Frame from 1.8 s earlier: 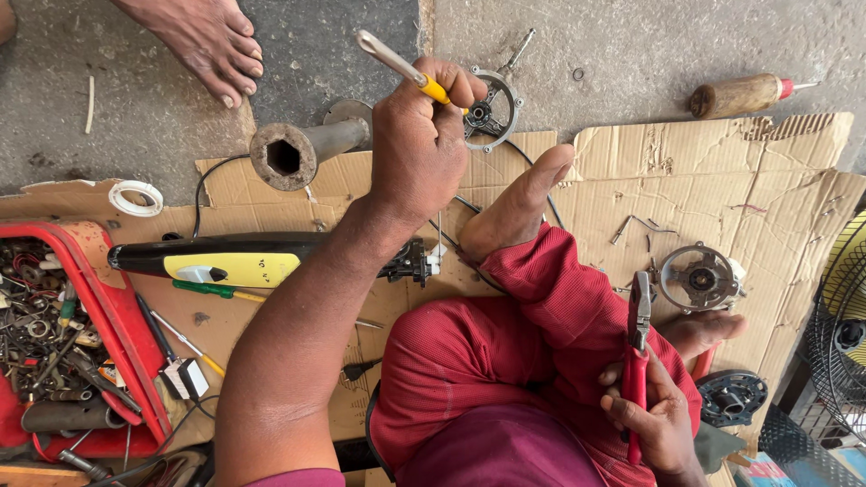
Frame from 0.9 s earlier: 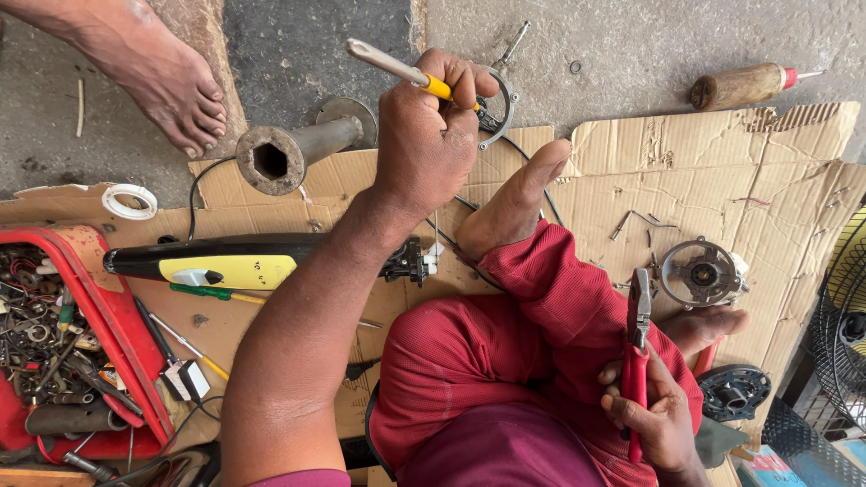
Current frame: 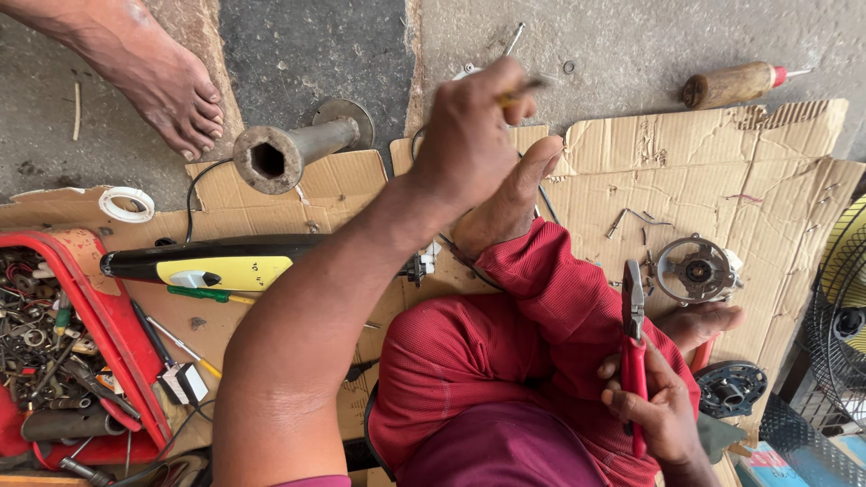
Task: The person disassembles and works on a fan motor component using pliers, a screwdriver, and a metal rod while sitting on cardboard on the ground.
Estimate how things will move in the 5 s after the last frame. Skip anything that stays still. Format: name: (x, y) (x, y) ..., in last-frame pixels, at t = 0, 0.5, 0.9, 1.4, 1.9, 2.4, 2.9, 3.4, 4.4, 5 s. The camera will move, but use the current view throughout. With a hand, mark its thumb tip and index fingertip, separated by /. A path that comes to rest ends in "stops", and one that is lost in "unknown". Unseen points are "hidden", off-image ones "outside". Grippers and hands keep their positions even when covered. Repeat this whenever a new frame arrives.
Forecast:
yellow-handled screwdriver: (511, 95) (610, 92) (609, 86) (575, 93) (557, 83) (487, 75) (462, 76) (465, 71) (456, 66) (491, 71)
red-handled pliers: (633, 352) (802, 182) (788, 138) (750, 126) (785, 253) (625, 355) (619, 352) (623, 358) (623, 361) (710, 208)
round spoked metal motor cover: (468, 72) (468, 72) (468, 72) (468, 72) (468, 72) (482, 88) (494, 102) (502, 101) (497, 100) (501, 109)
left hand: (520, 99)/(516, 113) (576, 88)/(575, 99) (577, 88)/(574, 96) (555, 97)/(550, 109) (525, 101)/(537, 108) (488, 86)/(490, 97) (471, 85)/(471, 93) (474, 78)/(481, 90) (471, 68)/(475, 84) (494, 77)/(498, 87)
right hand: (617, 396)/(627, 328) (712, 260)/(784, 158) (716, 217)/(786, 129) (732, 222)/(788, 159) (708, 314)/(777, 234) (600, 398)/(633, 334) (594, 396)/(628, 333) (596, 401)/(631, 337) (598, 406)/(633, 342) (683, 294)/(726, 185)

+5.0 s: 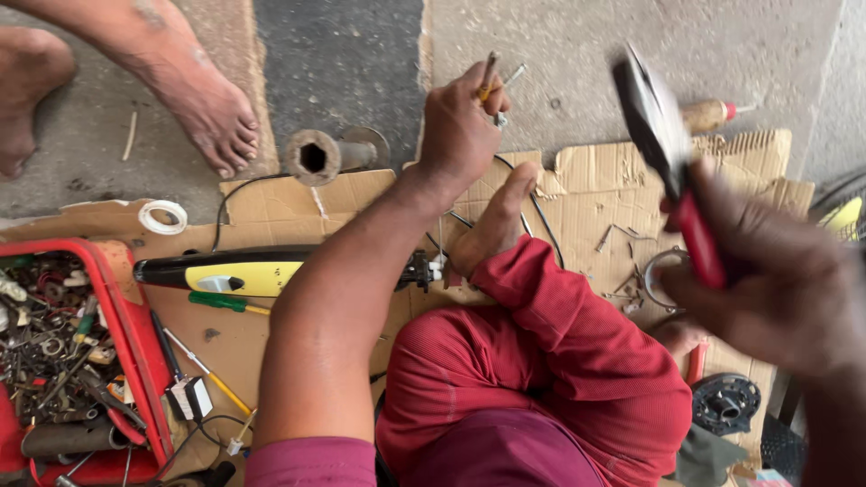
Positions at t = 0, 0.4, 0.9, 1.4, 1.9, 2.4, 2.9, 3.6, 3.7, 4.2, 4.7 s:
yellow-handled screwdriver: (483, 91) (497, 92) (483, 101) (432, 93) (426, 96) (437, 98) (483, 98) (477, 103) (476, 106) (468, 103) (459, 103)
red-handled pliers: (679, 196) (751, 71) (534, 99) (629, 316) (613, 343) (613, 341) (625, 154) (556, 104) (523, 118) (527, 105) (605, 118)
round spoked metal motor cover: (498, 120) (498, 120) (498, 120) (474, 126) (491, 129) stops
left hand: (486, 96)/(490, 104) (489, 98)/(494, 107) (477, 110)/(481, 110) (451, 99)/(452, 106) (454, 83)/(454, 99) (463, 90)/(463, 104) (487, 98)/(490, 103) (478, 103)/(481, 112) (479, 105)/(482, 111) (474, 107)/(476, 110) (465, 106)/(469, 110)
right hand: (664, 276)/(690, 174) (620, 173)/(657, 56) (597, 152)/(543, 72) (609, 362)/(640, 291) (591, 385)/(620, 320) (591, 383)/(618, 316) (620, 253)/(636, 136) (566, 179)/(538, 87) (551, 159)/(496, 70) (588, 176)/(515, 98) (623, 199)/(603, 98)

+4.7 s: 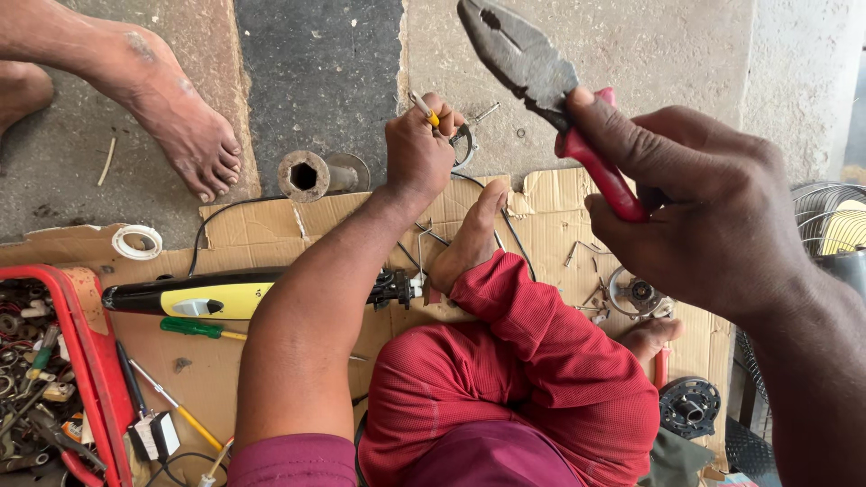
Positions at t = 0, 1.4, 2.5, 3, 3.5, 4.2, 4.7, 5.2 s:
yellow-handled screwdriver: (432, 118) (456, 115) (459, 116) (465, 119) (460, 117) (462, 117) stops
red-handled pliers: (575, 124) (578, 134) (574, 137) (569, 136) (571, 141) (569, 145) (560, 128) (565, 107)
left hand: (438, 120)/(442, 124) (455, 122)/(460, 129) (456, 124)/(462, 127) (460, 125)/(468, 126) (457, 123)/(460, 127) (458, 125)/(467, 124) (464, 117)/(468, 121) (466, 120)/(467, 129)
right hand: (594, 198)/(575, 106) (607, 208)/(580, 116) (606, 211)/(573, 120) (598, 209)/(569, 121) (604, 213)/(570, 124) (600, 214)/(566, 128) (593, 201)/(562, 114) (591, 170)/(557, 86)

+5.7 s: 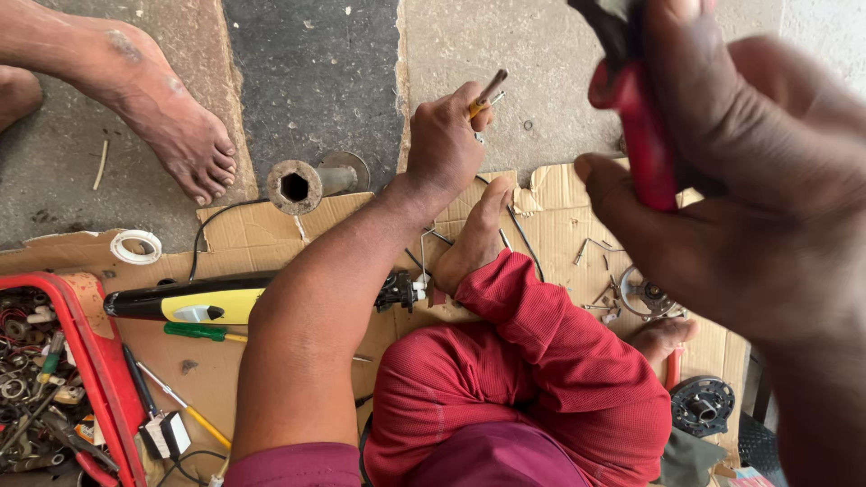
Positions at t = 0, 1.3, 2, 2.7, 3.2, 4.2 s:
yellow-handled screwdriver: (476, 107) (461, 121) (459, 116) (386, 129) (394, 132) (417, 129)
red-handled pliers: (636, 81) (676, 123) (534, 125) (577, 353) (568, 360) (564, 359)
left hand: (472, 112)/(477, 119) (463, 116)/(466, 127) (461, 116)/(465, 121) (426, 116)/(422, 130) (424, 128)/(428, 138) (430, 137)/(439, 143)
right hand: (591, 155)/(605, 14) (586, 168)/(584, 55) (577, 178)/(538, 103) (561, 397)/(571, 345) (552, 398)/(567, 344) (550, 402)/(561, 346)

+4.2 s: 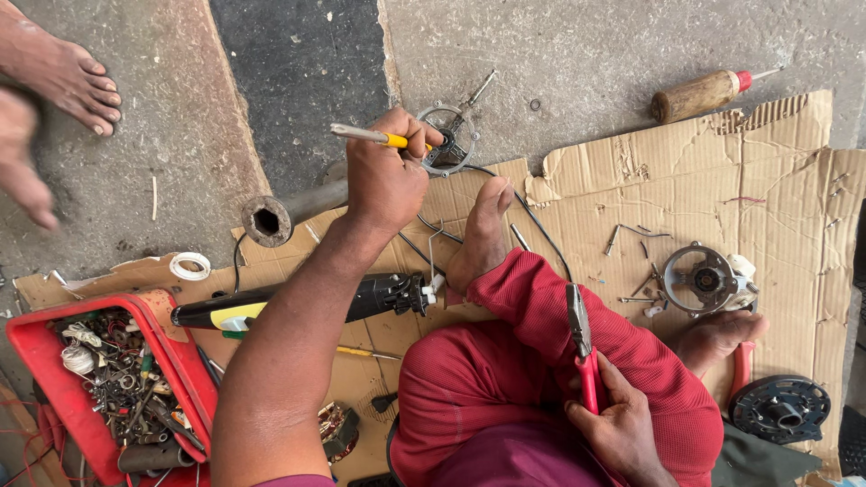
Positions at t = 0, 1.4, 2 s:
yellow-handled screwdriver: (391, 139) (436, 134) (431, 134)
red-handled pliers: (586, 363) (412, 140) (414, 97)
left hand: (408, 145)/(411, 151) (442, 141)/(446, 139) (436, 143)/(438, 143)
right hand: (569, 407)/(584, 349) (477, 184)/(372, 115) (480, 192)/(405, 103)

